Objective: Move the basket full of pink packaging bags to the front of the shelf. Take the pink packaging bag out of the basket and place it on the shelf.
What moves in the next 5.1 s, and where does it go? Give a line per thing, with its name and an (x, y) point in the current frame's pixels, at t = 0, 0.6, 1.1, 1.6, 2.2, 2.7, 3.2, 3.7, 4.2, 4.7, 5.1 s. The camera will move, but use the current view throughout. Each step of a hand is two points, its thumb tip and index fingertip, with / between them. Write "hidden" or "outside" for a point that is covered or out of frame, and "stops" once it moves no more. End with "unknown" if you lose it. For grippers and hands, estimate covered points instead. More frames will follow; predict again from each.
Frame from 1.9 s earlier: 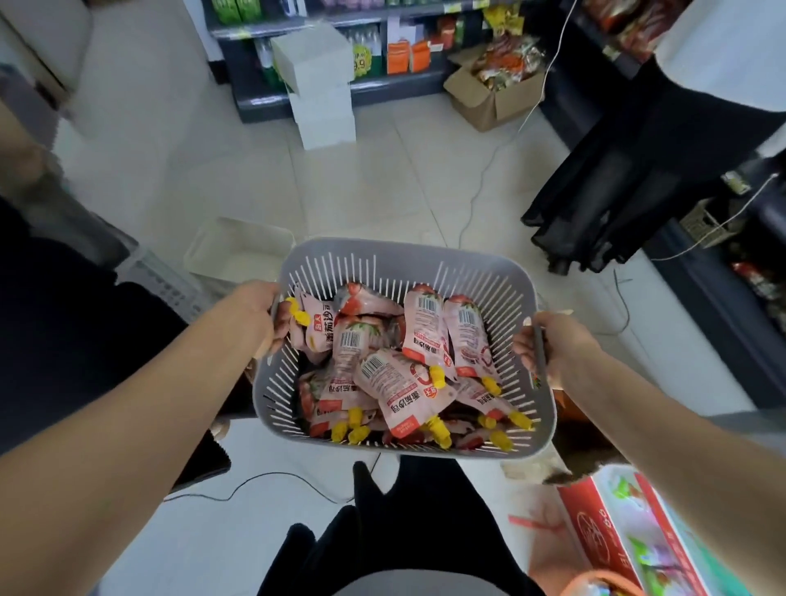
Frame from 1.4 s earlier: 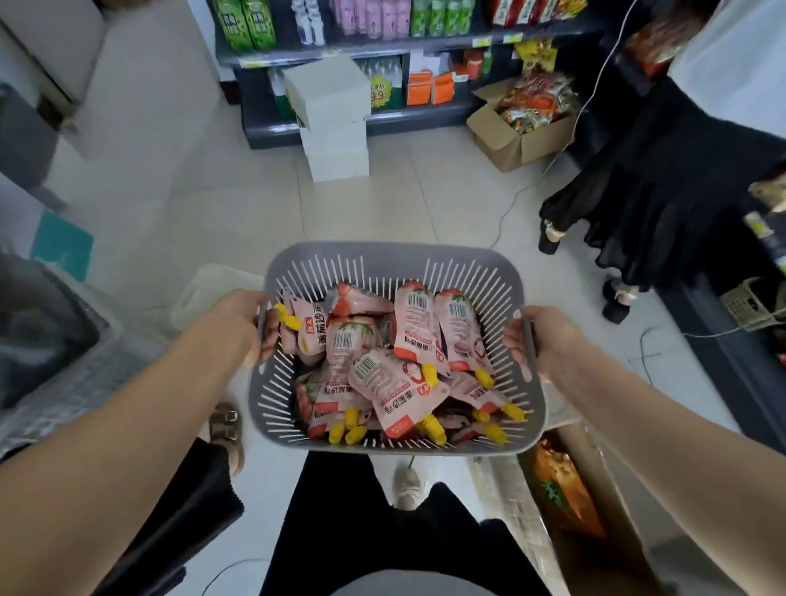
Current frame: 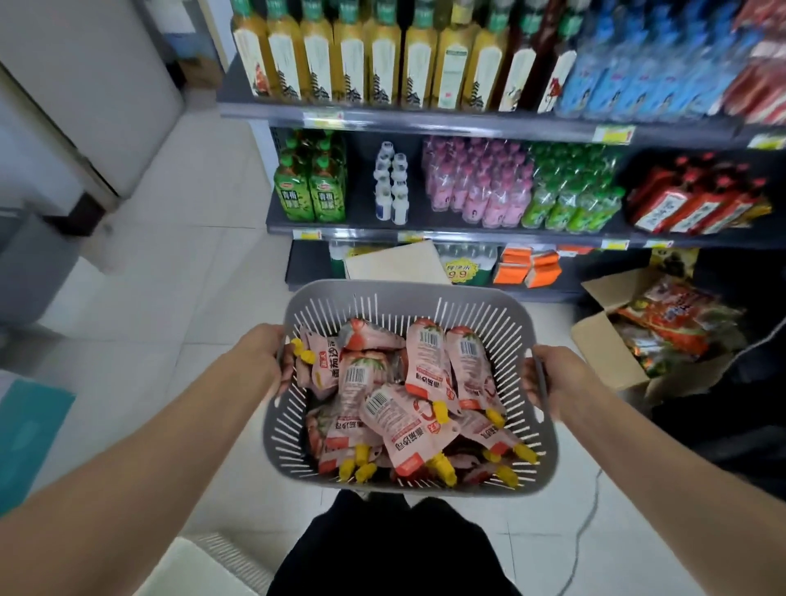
gray slotted plastic basket: (410, 386) (411, 236) (406, 225) (409, 230) stops
pink ketchup pouch with yellow cap: (405, 426) (410, 252) (403, 236) (405, 241) (407, 253) (408, 254) (400, 237) (387, 154) outside outside outside
pink ketchup pouch with yellow cap: (427, 361) (422, 220) (416, 212) (418, 218) (416, 220) (416, 220) (423, 211) (426, 142) outside outside outside
pink ketchup pouch with yellow cap: (371, 335) (378, 219) (380, 211) (382, 217) stops
pink ketchup pouch with yellow cap: (472, 369) (453, 230) (441, 222) (442, 226) stops
pink ketchup pouch with yellow cap: (359, 390) (377, 231) (377, 216) stops
pink ketchup pouch with yellow cap: (490, 434) (466, 234) (445, 220) (447, 226) hidden hidden (433, 235) stops
left hand: (291, 334)/(290, 344) (324, 209)/(326, 206) (336, 201)/(338, 197) (343, 216)/(353, 217) (394, 254)/(410, 237) (398, 252)/(411, 239) (399, 242)/(408, 227) (384, 158)/(387, 152) outside outside outside
right hand: (532, 350)/(526, 359) (493, 215)/(490, 211) (477, 211)/(471, 210) (472, 212)/(472, 224) (429, 249)/(426, 224) (431, 249)/(426, 231) (441, 221)/(436, 225) (435, 133)/(436, 144) outside outside outside

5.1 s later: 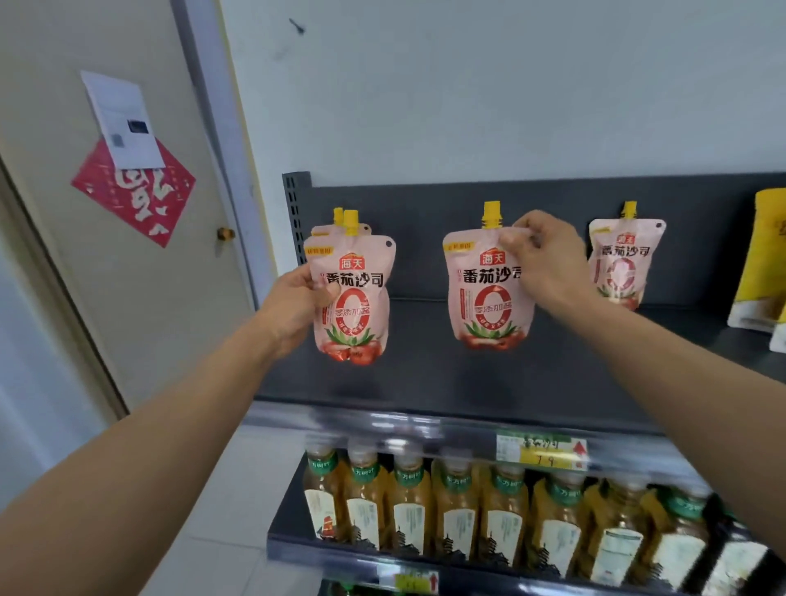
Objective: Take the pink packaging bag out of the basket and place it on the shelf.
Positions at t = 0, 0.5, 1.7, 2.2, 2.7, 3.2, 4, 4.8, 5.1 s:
pink ketchup pouch with yellow cap: (351, 296) (324, 292) (331, 282) (332, 281) (326, 260) stops
pink ketchup pouch with yellow cap: (490, 286) (415, 282) (409, 264) (407, 263) (403, 255) stops
left hand: (339, 290)/(349, 274) (314, 288)/(323, 270) (322, 302)/(323, 279) (321, 302)/(314, 285) (332, 307)/(323, 288) outside outside outside outside
right hand: (503, 225)/(502, 238) (424, 237)/(424, 247) (402, 284)/(416, 266) (411, 281)/(438, 268) (415, 316)/(420, 308) outside outside outside outside

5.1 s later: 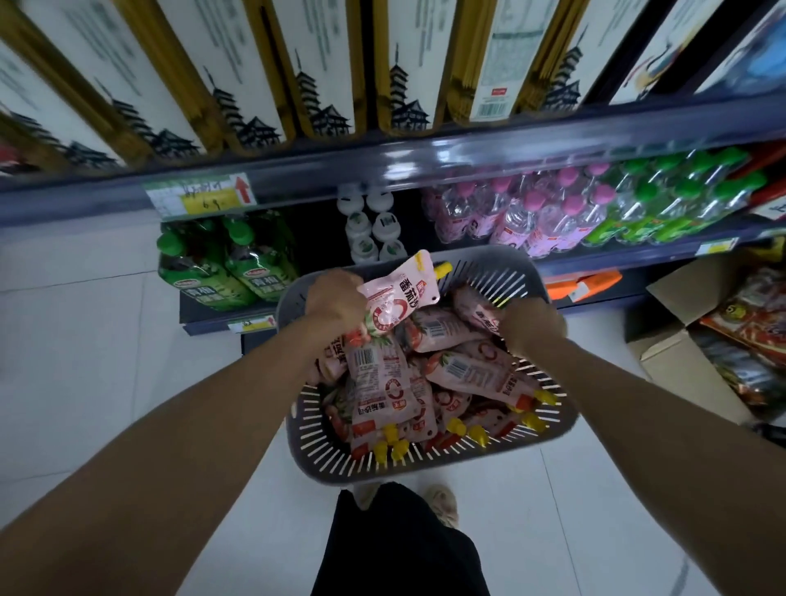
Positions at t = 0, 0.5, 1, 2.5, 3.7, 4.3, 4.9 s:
pink ketchup pouch with yellow cap: (393, 296) (395, 188) hidden hidden hidden hidden hidden
pink ketchup pouch with yellow cap: (479, 311) (580, 246) hidden hidden hidden hidden hidden
left hand: (358, 299)/(361, 297) (348, 243)/(365, 216) unknown
right hand: (517, 325)/(517, 323) (591, 217)/(657, 220) unknown

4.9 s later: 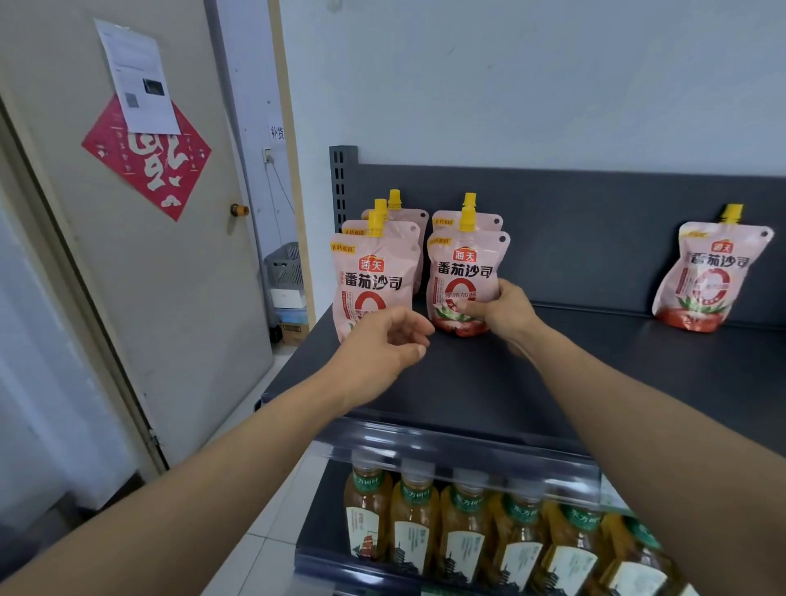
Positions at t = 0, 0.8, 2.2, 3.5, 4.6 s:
pink ketchup pouch with yellow cap: (463, 280) (460, 279) hidden hidden (447, 243)
left hand: (426, 342)/(437, 328) (431, 350)/(444, 337) outside outside outside
right hand: (455, 307)/(467, 287) (471, 307)/(496, 278) outside outside outside

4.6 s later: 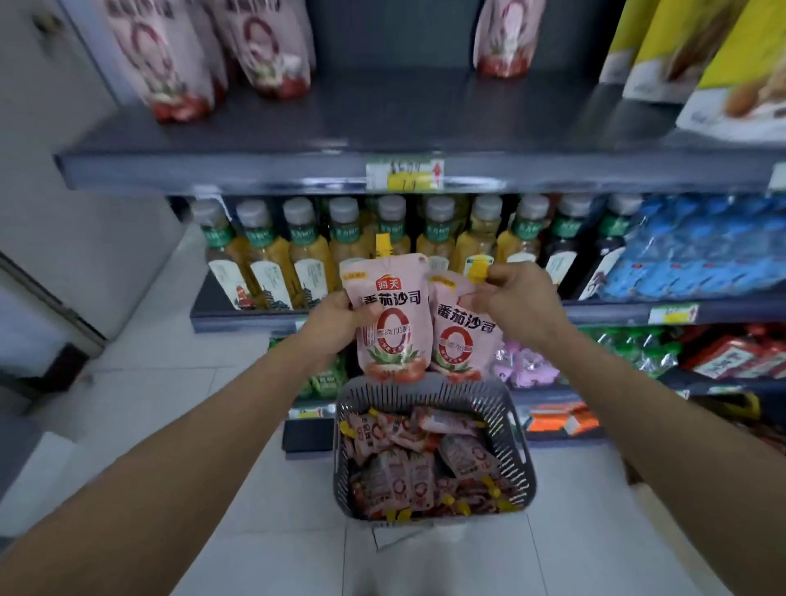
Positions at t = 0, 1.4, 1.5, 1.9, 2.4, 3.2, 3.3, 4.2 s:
pink ketchup pouch with yellow cap: (391, 317) (96, 44) (99, 43) (100, 45) (105, 44) (90, 32) (90, 32) hidden
pink ketchup pouch with yellow cap: (464, 328) (246, 30) (246, 30) (255, 38) (261, 40) (258, 30) (257, 31) hidden
left hand: (381, 310)/(389, 304) (93, 41)/(105, 23) (97, 39)/(108, 19) (114, 66)/(123, 41) (114, 70)/(106, 47) outside outside (393, 370)/(391, 362)
right hand: (464, 300)/(472, 299) outside outside (248, 16)/outside (260, 70)/(265, 38) (257, 57)/(284, 32) (261, 54)/(290, 30) (444, 359)/(437, 359)

